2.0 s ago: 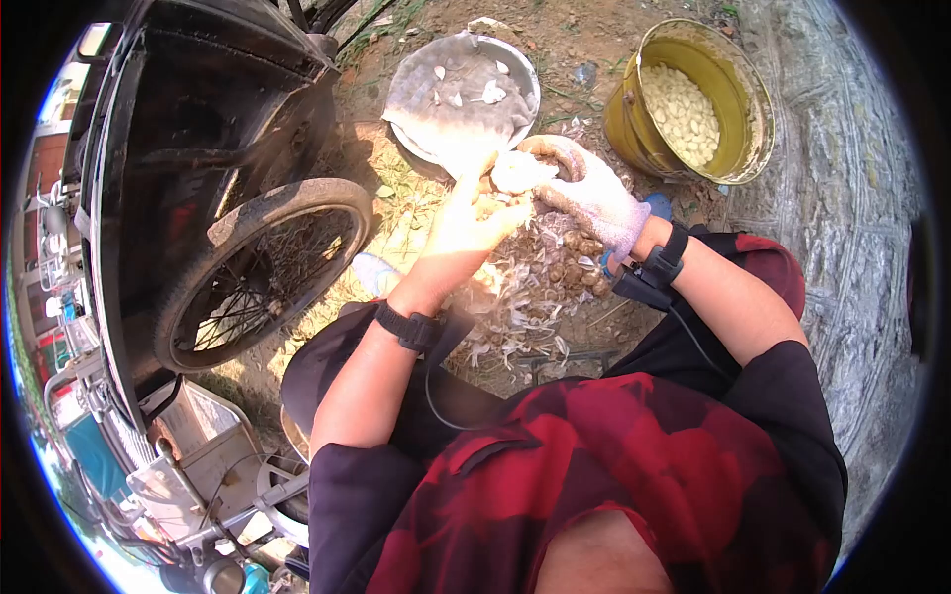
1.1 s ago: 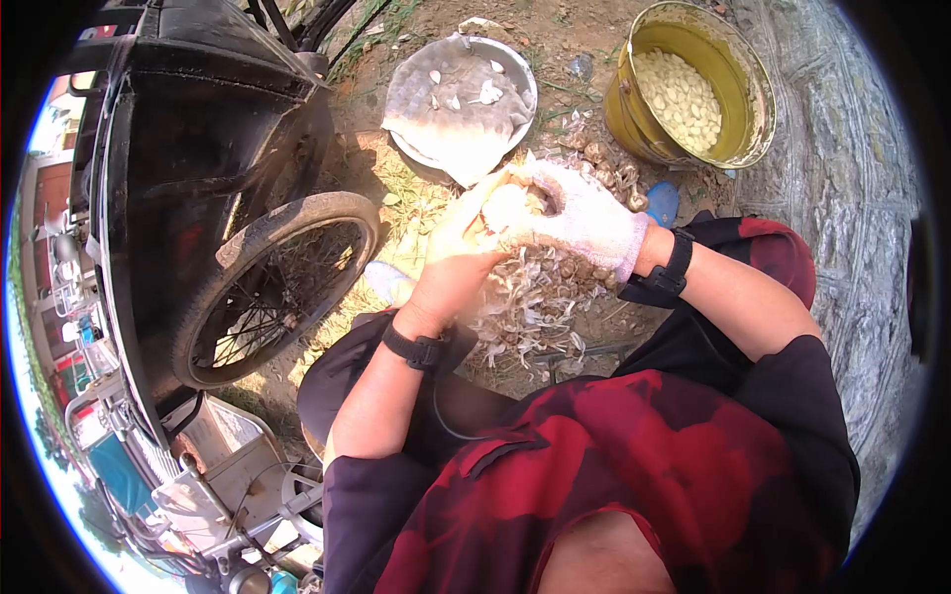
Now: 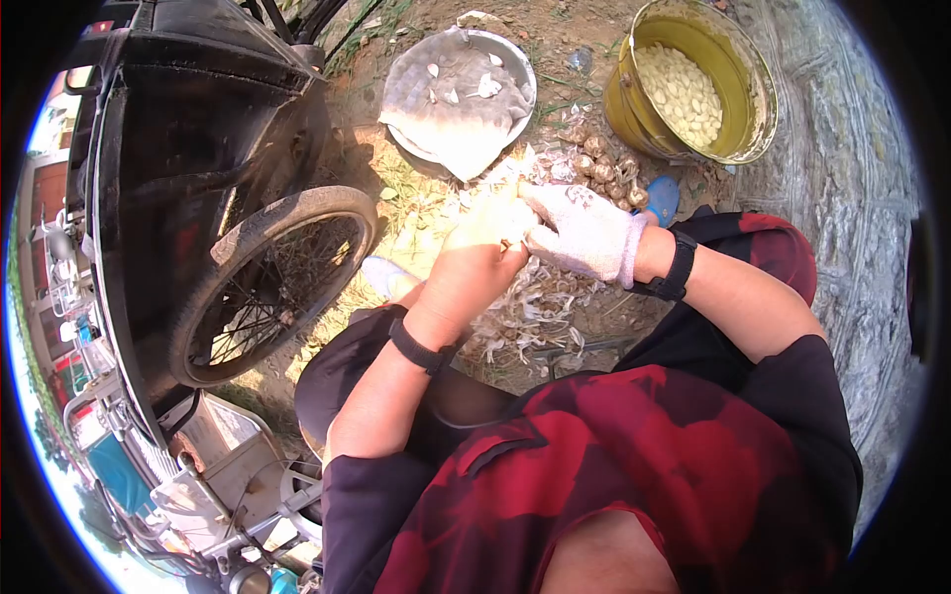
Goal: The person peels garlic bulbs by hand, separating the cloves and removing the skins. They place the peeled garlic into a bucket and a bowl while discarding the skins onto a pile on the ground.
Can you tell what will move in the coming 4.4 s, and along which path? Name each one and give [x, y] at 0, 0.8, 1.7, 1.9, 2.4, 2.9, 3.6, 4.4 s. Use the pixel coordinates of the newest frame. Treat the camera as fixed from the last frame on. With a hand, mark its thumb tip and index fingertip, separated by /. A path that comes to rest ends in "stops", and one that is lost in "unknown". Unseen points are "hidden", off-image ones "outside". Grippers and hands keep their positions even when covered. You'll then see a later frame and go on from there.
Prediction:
white garlic bulb: [514, 223] [510, 244] [516, 250] [510, 248] [511, 243] [508, 230] [512, 183] [507, 233]
left hand: [524, 244]/[519, 225] [524, 274]/[484, 283] [526, 270]/[496, 275] [525, 267]/[497, 271] [517, 269]/[508, 237] [491, 249]/[487, 214] [439, 216]/[430, 194] [510, 252]/[508, 242]
right hand: [525, 234]/[521, 210] [530, 244]/[521, 244] [520, 255]/[516, 254] [512, 244]/[509, 251] [525, 241]/[521, 248] [524, 228]/[500, 224] [531, 186]/[495, 163] [513, 221]/[501, 212]

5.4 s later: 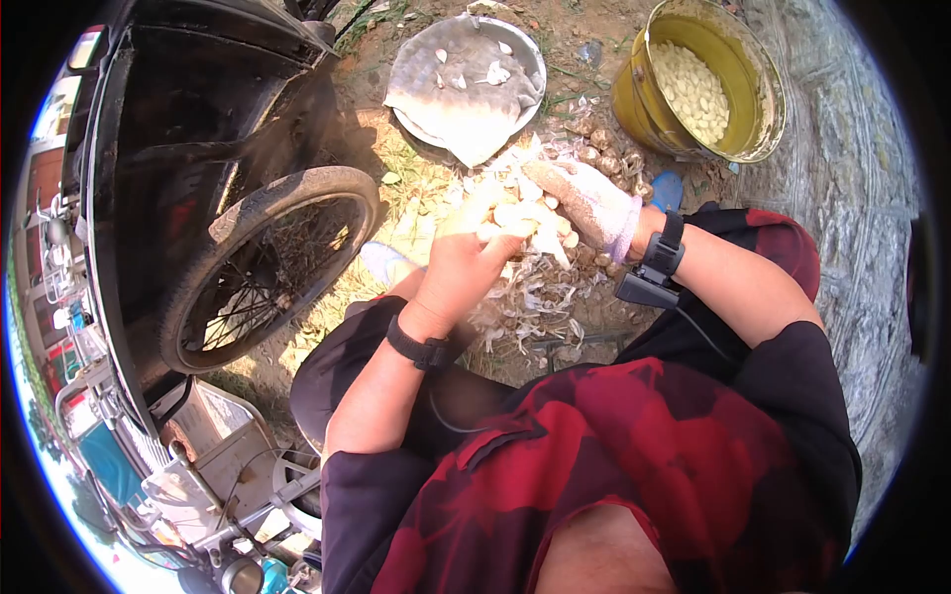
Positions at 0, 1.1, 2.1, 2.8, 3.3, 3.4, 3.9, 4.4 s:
white garlic bulb: [520, 215] [490, 196] [488, 203] [538, 185] [582, 177] [590, 172] [580, 160] [512, 185]
left hand: [515, 235]/[505, 233] [492, 225]/[495, 204] [503, 233]/[508, 212] [463, 167]/[467, 154] [524, 122]/[535, 108] [533, 113]/[540, 99] [581, 166]/[572, 147] [517, 177]/[516, 156]
right hand: [526, 172]/[515, 190] [499, 191]/[497, 221] [499, 207]/[483, 200] [540, 150]/[516, 166] [578, 154]/[555, 156] [584, 149]/[560, 156] [592, 143]/[570, 144] [537, 190]/[525, 172]

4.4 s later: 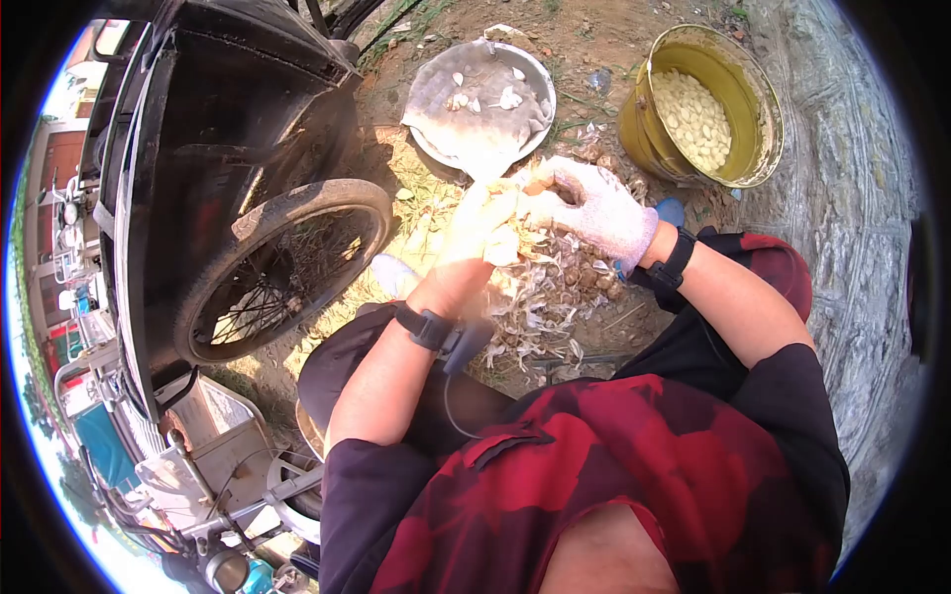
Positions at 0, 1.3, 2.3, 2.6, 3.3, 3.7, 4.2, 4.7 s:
white garlic bulb: [513, 205] [350, 231] hidden hidden hidden hidden hidden hidden
small brownish garlic bulb: hidden hidden [498, 203] [527, 203] [524, 218] [533, 221] [519, 218] [525, 222]
left hand: [516, 197]/[517, 179] [528, 320]/[529, 306] [519, 225]/[517, 195] [544, 239]/[537, 214] [532, 243]/[522, 209] [540, 250]/[531, 220] [531, 237]/[511, 221] [544, 241]/[518, 219]
right hand: [534, 210]/[525, 194] [346, 207]/[335, 206] [540, 185]/[535, 182] [546, 202]/[539, 208] [540, 213]/[525, 210] [556, 179]/[533, 192] [531, 218]/[525, 223] [540, 218]/[527, 213]

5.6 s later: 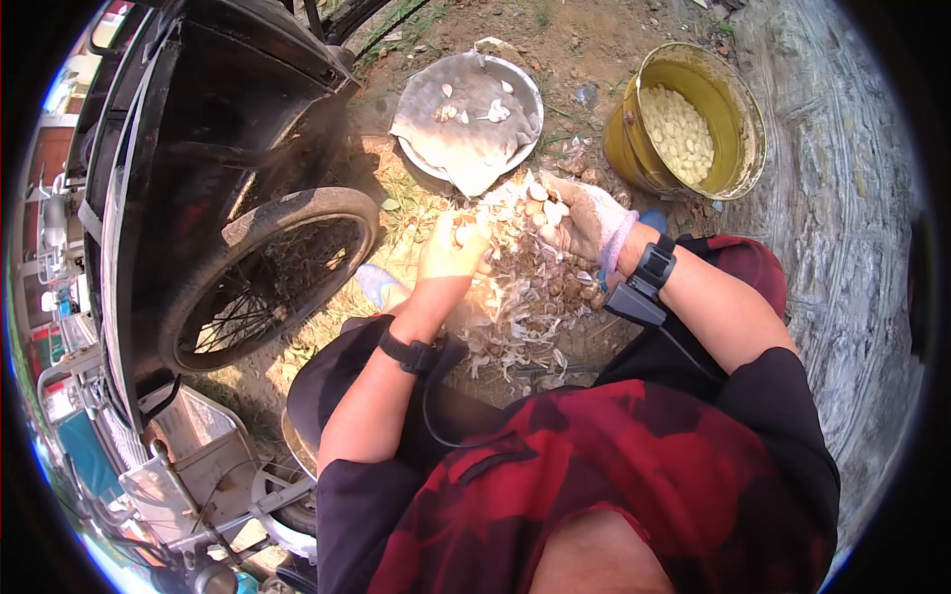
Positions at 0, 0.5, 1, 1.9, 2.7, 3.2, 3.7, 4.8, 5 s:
small brownish garlic bulb: [541, 205] [480, 207] [489, 211] hidden hidden hidden hidden hidden hidden
dirt-covered garlic bulb: hidden hidden hidden hidden [592, 258] [575, 203] [530, 228] [530, 218] [532, 212]
left hand: [486, 233]/[477, 224] [496, 235]/[454, 181] [513, 228]/[499, 197] [469, 146]/[462, 126] [599, 269]/[590, 254] [576, 220]/[572, 194] [537, 248]/[528, 205] [480, 208]/[490, 192] [530, 224]/[523, 211]
right hand: [545, 174]/[528, 190] [495, 190]/[494, 221] [504, 200]/[494, 201] [545, 363]/[525, 326] [611, 364]/[590, 343] [576, 282]/[578, 268] [554, 233]/[533, 213] [561, 205]/[527, 189] [543, 235]/[528, 208]

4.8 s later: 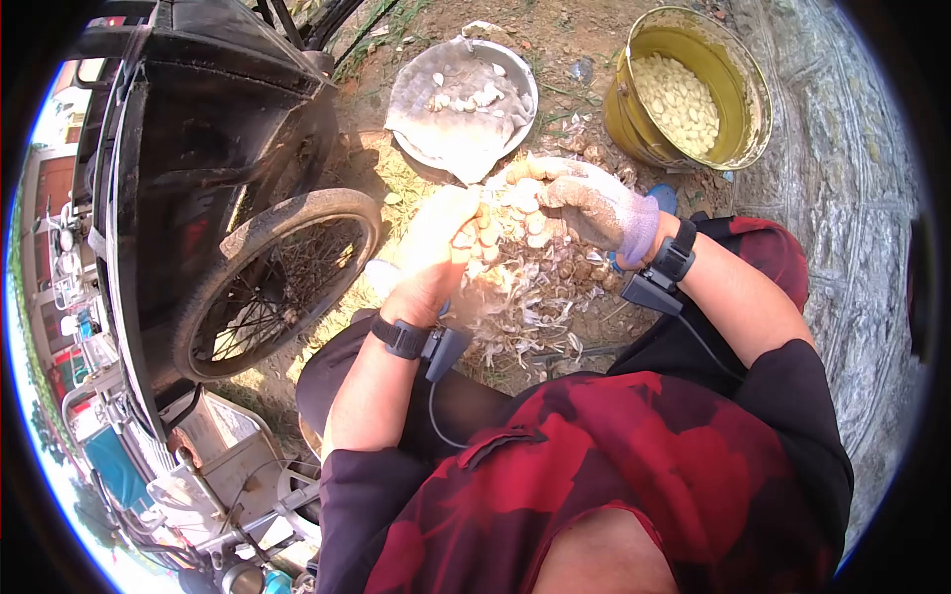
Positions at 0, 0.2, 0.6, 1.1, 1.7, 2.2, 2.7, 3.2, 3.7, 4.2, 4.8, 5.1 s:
dirt-covered garlic bulb: [513, 205] [517, 198] [510, 198] [491, 204] [571, 354] [568, 381] [565, 413] [544, 212] [522, 230] [521, 239] [532, 212] [517, 231]
left hand: [459, 199]/[471, 182] [515, 211]/[508, 198] [516, 213]/[508, 201] [457, 184]/[486, 180] [465, 214]/[483, 220] [481, 206]/[496, 224] [485, 208]/[496, 229] [496, 221]/[510, 222] [504, 237]/[511, 254] [511, 244]/[521, 251] [503, 263]/[498, 268] [501, 244]/[508, 233]
right hand: [542, 189]/[507, 175] [530, 222]/[514, 194] [524, 227]/[508, 199] [524, 205]/[502, 195] [574, 359]/[541, 356] [685, 439]/[629, 440] [668, 429]/[618, 425] [550, 213]/[534, 201] [534, 239]/[528, 220] [564, 258]/[528, 224] [536, 211]/[527, 206] [530, 223]/[520, 215]

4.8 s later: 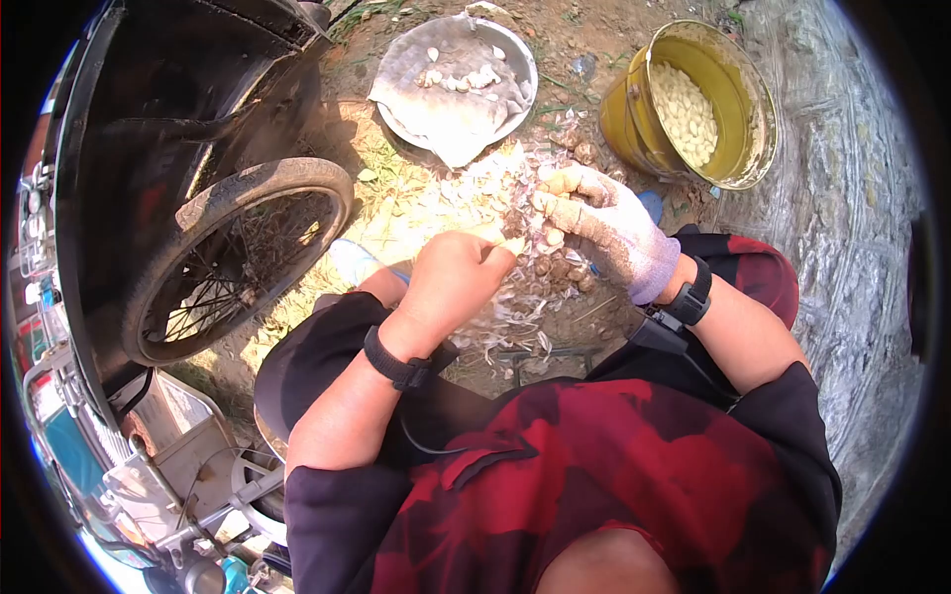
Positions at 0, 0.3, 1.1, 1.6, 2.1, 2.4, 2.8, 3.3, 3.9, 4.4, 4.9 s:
dirt-covered garlic bulb: [547, 208] [526, 227] [521, 225] [534, 210] [498, 189] [494, 198] [499, 189] [491, 197] [498, 208] [506, 249] [496, 467]
left hand: [500, 260]/[492, 265] [506, 240]/[513, 228] [496, 235]/[504, 241] [482, 259]/[481, 244] [491, 216]/[493, 181] [487, 214]/[479, 173] [499, 216]/[488, 182] [473, 205]/[485, 185] [471, 211]/[484, 190] [478, 260]/[512, 222] [468, 523]/[556, 509]
right hand: [553, 208]/[540, 201] [546, 221]/[533, 210] [542, 227]/[517, 217] [535, 169]/[512, 178] [515, 166]/[505, 165] [510, 192]/[489, 190] [517, 199]/[510, 186] [505, 209]/[492, 199] [512, 208]/[498, 195] [524, 203]/[517, 202] [523, 221]/[521, 222]

